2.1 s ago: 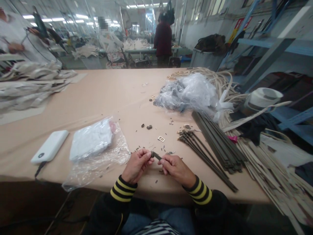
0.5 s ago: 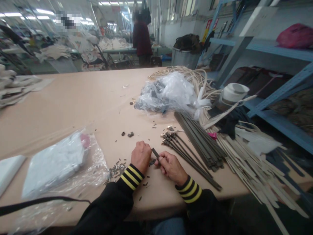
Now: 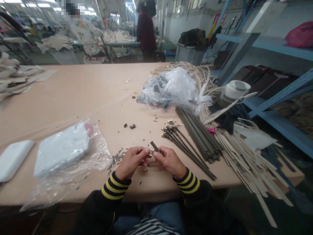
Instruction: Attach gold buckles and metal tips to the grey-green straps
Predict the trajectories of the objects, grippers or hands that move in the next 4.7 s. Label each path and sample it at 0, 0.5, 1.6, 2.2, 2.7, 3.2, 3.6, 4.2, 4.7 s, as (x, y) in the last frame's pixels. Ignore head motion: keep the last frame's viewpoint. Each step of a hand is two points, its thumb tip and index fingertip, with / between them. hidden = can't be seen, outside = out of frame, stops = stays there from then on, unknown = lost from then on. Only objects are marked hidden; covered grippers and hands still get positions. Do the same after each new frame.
grey-green strap: (155, 148) (148, 161) (144, 174) (144, 170) (146, 170) (145, 182) (138, 181) (136, 179) (135, 180)
gold buckle: (150, 154) (145, 170) (143, 186) (142, 178) (138, 179) (141, 180) stops
left hand: (150, 149)/(151, 155) (144, 166)/(144, 173) (141, 179)/(140, 185) (140, 179)/(140, 183) (133, 177)/(132, 182) (136, 179)/(136, 184) (141, 183)/(141, 189) (137, 177)/(138, 181) (131, 175)/(133, 180)
right hand: (153, 153)/(153, 157) (146, 168)/(149, 174) (141, 183)/(146, 186) (141, 180)/(144, 182) (148, 170)/(150, 177) (144, 182)/(148, 188) (143, 184)/(141, 180) (145, 184)/(143, 185) (143, 184)/(141, 184)

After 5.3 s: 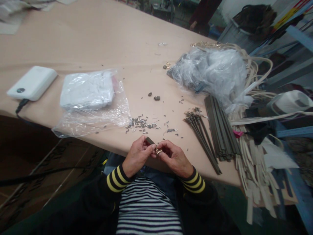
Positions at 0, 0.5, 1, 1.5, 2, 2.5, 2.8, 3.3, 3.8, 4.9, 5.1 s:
grey-green strap: (151, 143) (153, 144) (155, 148) (158, 152) (160, 156) (163, 152) (165, 154) (163, 154) (163, 156) (156, 133) (163, 125)
gold buckle: (158, 151) (159, 148) (160, 155) (160, 162) (158, 155) (157, 151) (158, 153) (155, 154) (156, 154) (148, 132) (144, 128)
left hand: (158, 145)/(154, 146) (157, 148)/(156, 147) (159, 154)/(162, 155) (158, 162)/(164, 162) (157, 157)/(157, 160) (156, 151)/(154, 152) (159, 155)/(154, 152) (160, 161)/(153, 152) (157, 154)/(151, 154) (152, 133)/(148, 136) (148, 127)/(144, 133)
right hand: (158, 152)/(157, 150) (156, 150)/(160, 146) (157, 155)/(159, 154) (157, 156)/(157, 158) (159, 156)/(158, 156) (159, 154)/(156, 153) (158, 156)/(155, 154) (156, 157)/(158, 152) (158, 159)/(161, 159) (156, 137)/(153, 137) (153, 111)/(151, 112)

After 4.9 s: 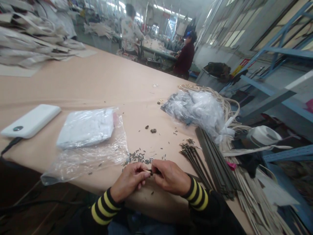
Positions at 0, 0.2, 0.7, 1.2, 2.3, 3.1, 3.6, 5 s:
grey-green strap: (156, 172) (163, 162) (158, 159) (159, 161) (169, 164) (178, 170) stops
gold buckle: (149, 171) (145, 166) (141, 165) (142, 165) (146, 171) (146, 176) stops
small grey-green keeper loop: (147, 127) (147, 127) (147, 127) (146, 127) (155, 170) (152, 171) (152, 172) (151, 174)
left hand: (153, 173)/(148, 176) (148, 165)/(144, 171) (147, 163)/(142, 170) (147, 163)/(142, 170) (148, 172)/(144, 177) (148, 174)/(146, 179) (148, 175)/(148, 179) (149, 177)/(151, 177)
right hand: (157, 176)/(154, 176) (152, 146)/(150, 147) (148, 126)/(147, 128) (147, 126)/(146, 130) (155, 173)/(156, 177) (151, 176)/(153, 178) (153, 177)/(155, 181) (152, 178)/(155, 181)

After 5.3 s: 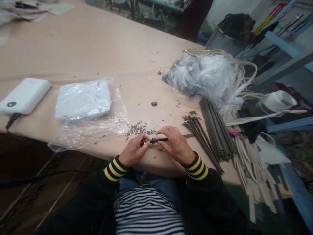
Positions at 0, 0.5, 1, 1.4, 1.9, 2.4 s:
grey-green strap: (176, 138) (179, 140) (159, 144) (157, 145) (152, 146) (155, 145)
right hand: (158, 142)/(155, 136) (153, 144)/(150, 140) (157, 146)/(155, 146) (155, 147)/(156, 150) (151, 147)/(157, 152) (152, 149)/(153, 153)

